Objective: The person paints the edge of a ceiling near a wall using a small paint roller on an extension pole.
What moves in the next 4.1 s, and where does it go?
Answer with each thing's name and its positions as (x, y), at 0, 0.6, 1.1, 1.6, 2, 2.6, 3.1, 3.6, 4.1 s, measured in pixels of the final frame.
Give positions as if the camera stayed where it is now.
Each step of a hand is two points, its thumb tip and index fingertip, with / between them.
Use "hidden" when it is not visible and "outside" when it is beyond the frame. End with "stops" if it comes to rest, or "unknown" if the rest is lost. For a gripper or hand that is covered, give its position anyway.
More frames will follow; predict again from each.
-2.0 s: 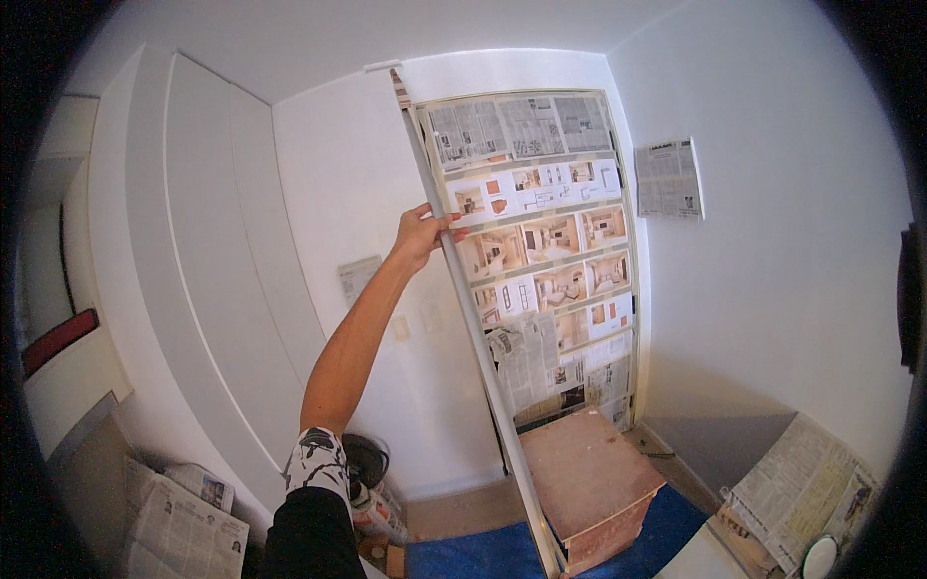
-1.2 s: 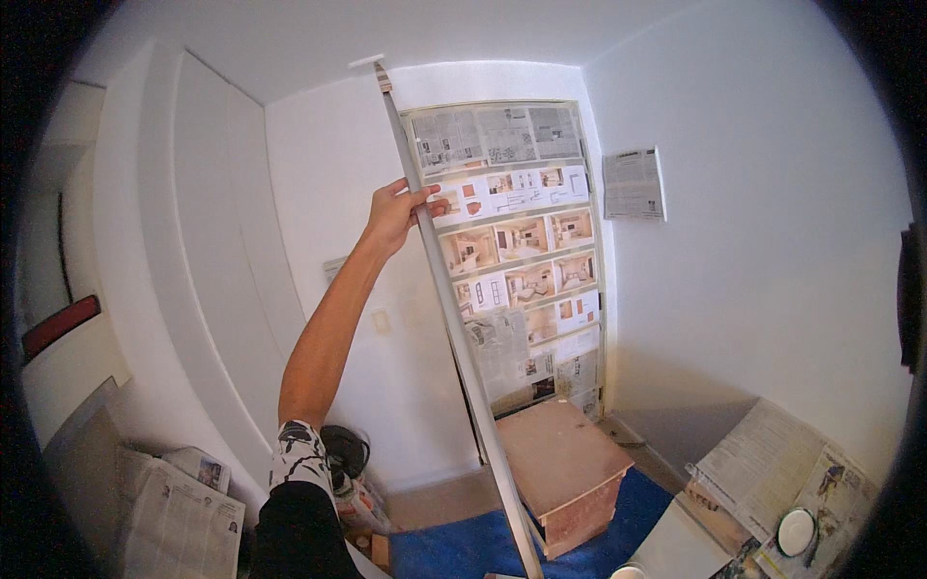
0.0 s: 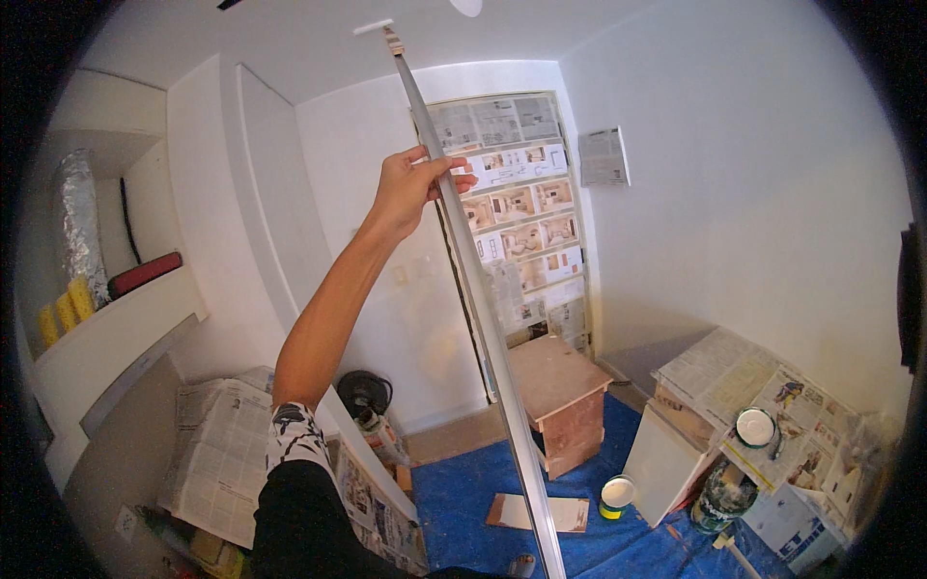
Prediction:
small paint roller on silver extension pole: (481, 289) (461, 259) (452, 235) (460, 235) (485, 241) (537, 263) (528, 299) (520, 286) (502, 262)
left hand: (451, 157)/(453, 154) (441, 165)/(440, 163) (439, 162)/(437, 161) (443, 162)/(438, 159) (465, 163)/(460, 160) (501, 159)/(494, 152) (511, 217)/(504, 208) (509, 246)/(500, 227) (489, 221)/(482, 205)
right hand: outside (523, 516)/(530, 492) (494, 399)/(499, 383) (507, 403)/(513, 385) (552, 485)/(558, 467) outside/(637, 576) outside (595, 504)/(600, 480) (564, 436)/(567, 418)

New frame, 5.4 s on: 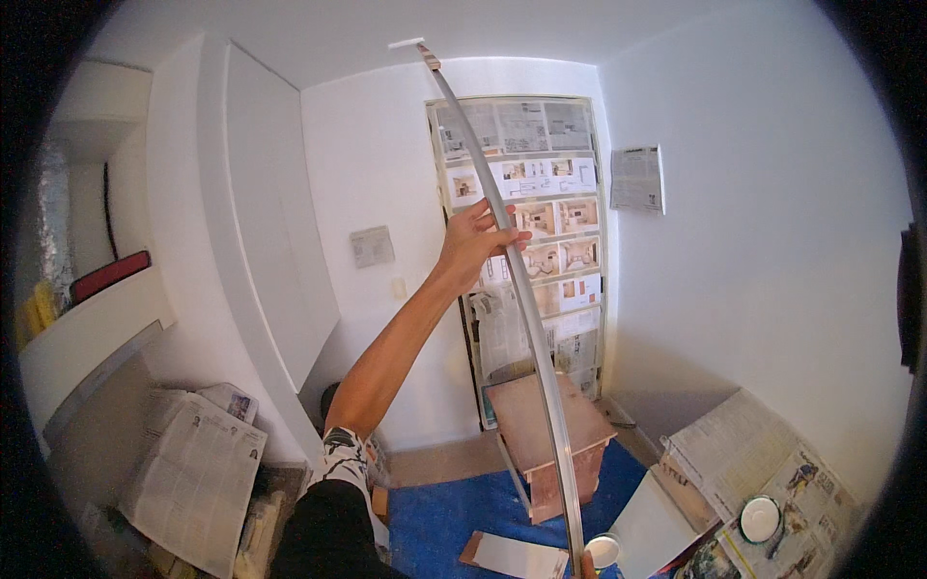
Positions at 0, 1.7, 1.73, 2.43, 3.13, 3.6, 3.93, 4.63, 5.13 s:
small paint roller on silver extension pole: (527, 301) (481, 273) (483, 271) (534, 267) (543, 253) (583, 283) (665, 356) (650, 421) (545, 307)
left hand: (516, 230)/(507, 199) (476, 222)/(474, 206) (477, 222)/(475, 207) (529, 240)/(524, 223) (536, 212)/(531, 198) (602, 256)/(587, 225) (714, 330)/(684, 270) (657, 307)/(631, 261) (529, 225)/(525, 213)
right hand: (575, 577)/(586, 554) (527, 490)/(534, 469) (526, 486)/(533, 465) (593, 493)/(596, 474) (592, 473)/(596, 453) outside/(620, 568) outside outside (580, 548)/(589, 523)

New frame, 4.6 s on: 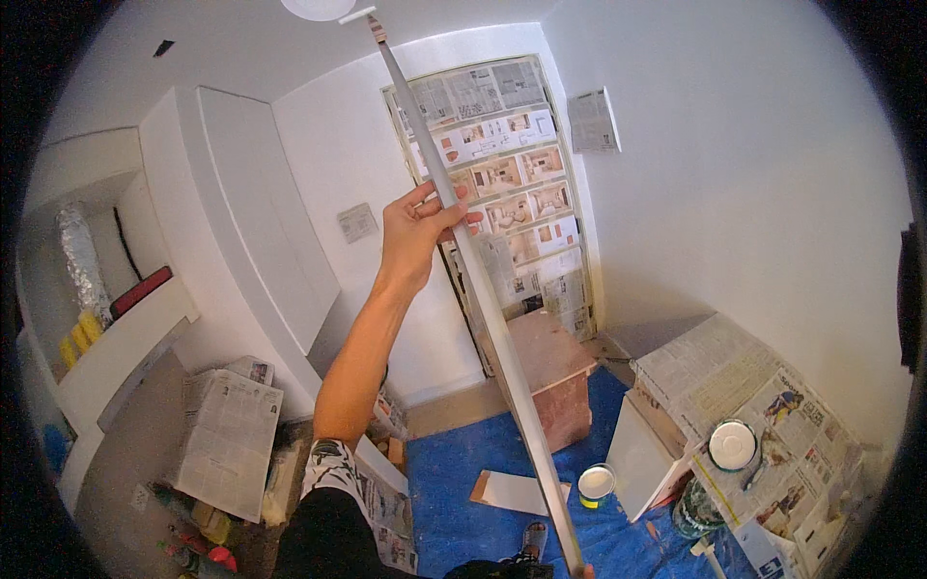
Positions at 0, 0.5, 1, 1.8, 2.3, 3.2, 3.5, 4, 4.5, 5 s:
small paint roller on silver extension pole: (482, 287) (458, 235) (456, 216) (497, 201) (515, 199) (601, 257) (569, 254) (508, 223) (497, 207) (491, 223)
left hand: (466, 205)/(457, 182) (442, 177)/(441, 168) (447, 178)/(446, 171) (486, 169)/(483, 162) (503, 163)/(500, 152) (617, 216)/(591, 170) (565, 199)/(552, 171) (488, 160)/(486, 153) (482, 168)/(482, 161) (482, 194)/(481, 187)
right hand: outside/(585, 568) (521, 443)/(527, 418) (515, 378)/(520, 359) (555, 365)/(557, 348) (586, 408)/(592, 385) outside outside/(654, 578) (570, 427)/(578, 400) (548, 367)/(553, 348) (557, 410)/(562, 390)

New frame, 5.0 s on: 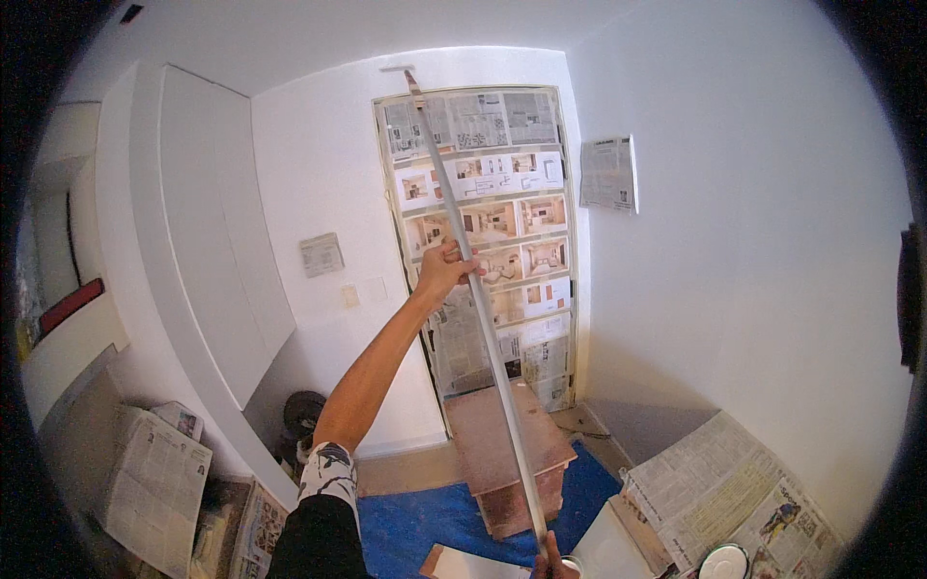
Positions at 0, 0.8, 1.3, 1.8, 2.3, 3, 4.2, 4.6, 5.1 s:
small paint roller on silver extension pole: (484, 313) (519, 276) (565, 301) (726, 433) (749, 467) (553, 323) (481, 277) (498, 304) (577, 507)
left hand: (475, 264)/(474, 251) (504, 213)/(501, 205) (549, 229)/(543, 210) (781, 415)/(754, 324) (818, 516)/(822, 416) (526, 223)/(521, 210) (471, 227)/(468, 215) (490, 238)/(483, 217) (618, 520)/(590, 392)
right hand: (542, 561)/(552, 539) (574, 495)/(584, 472) outside/(620, 561) unknown

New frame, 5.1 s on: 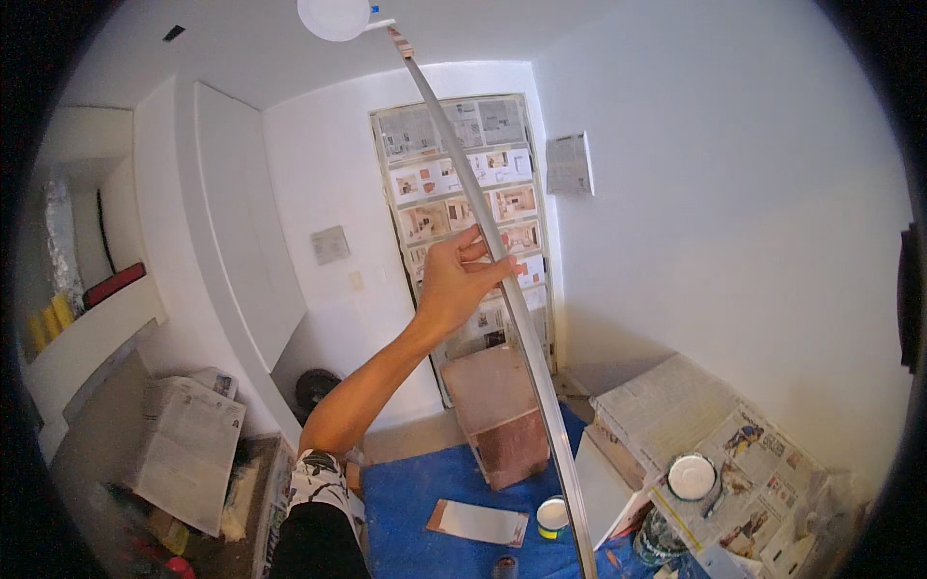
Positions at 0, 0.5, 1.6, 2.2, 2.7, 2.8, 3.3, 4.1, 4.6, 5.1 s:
small paint roller on silver extension pole: (511, 289) (527, 334) (453, 248) (451, 250) (432, 241) (429, 241) (425, 256) (431, 326) (408, 324) (407, 269)
left hand: (514, 262)/(502, 228) (540, 313)/(522, 257) (445, 203)/(444, 199) (445, 218)/(444, 210) (427, 212)/(427, 207) (425, 212)/(425, 207) (423, 237)/(423, 224) (420, 327)/(418, 284) (402, 279)/(403, 257) (407, 220)/(406, 212)
right hand: outside outside (497, 417)/(502, 395) (505, 422)/(510, 405) (482, 411)/(487, 392) (481, 412)/(485, 394) (492, 491)/(500, 472) outside outside (459, 484)/(468, 463)

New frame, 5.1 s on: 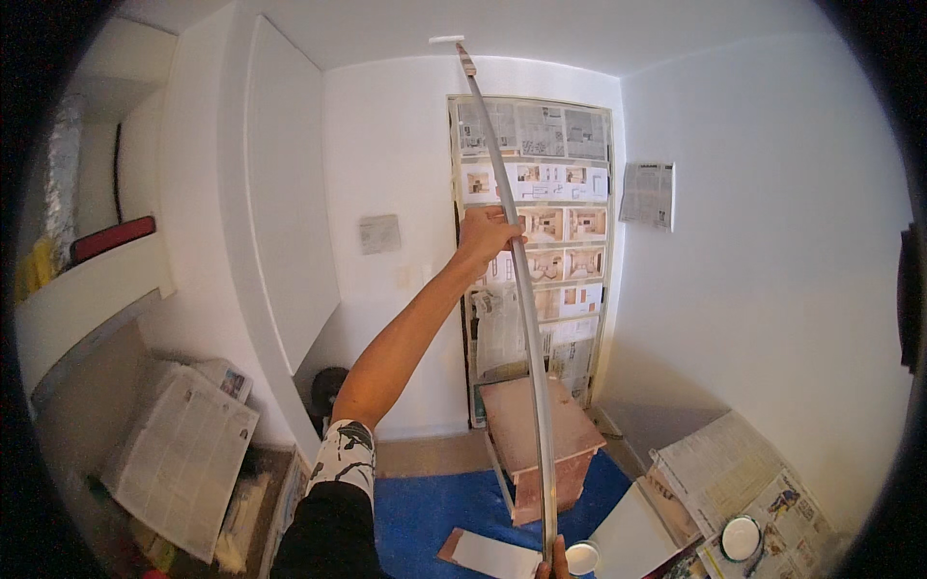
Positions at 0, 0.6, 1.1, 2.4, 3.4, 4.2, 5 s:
small paint roller on silver extension pole: (527, 297) (518, 261) (571, 300) (681, 449) (597, 337) (524, 268) (589, 270)
left hand: (524, 229)/(521, 218) (513, 218)/(510, 211) (565, 244)/(560, 231) (712, 454)/(696, 387) (583, 243)/(571, 226) (517, 224)/(510, 217) (584, 243)/(578, 235)
right hand: (547, 566)/(561, 542) (543, 475)/(552, 455) outside/(595, 561) unknown

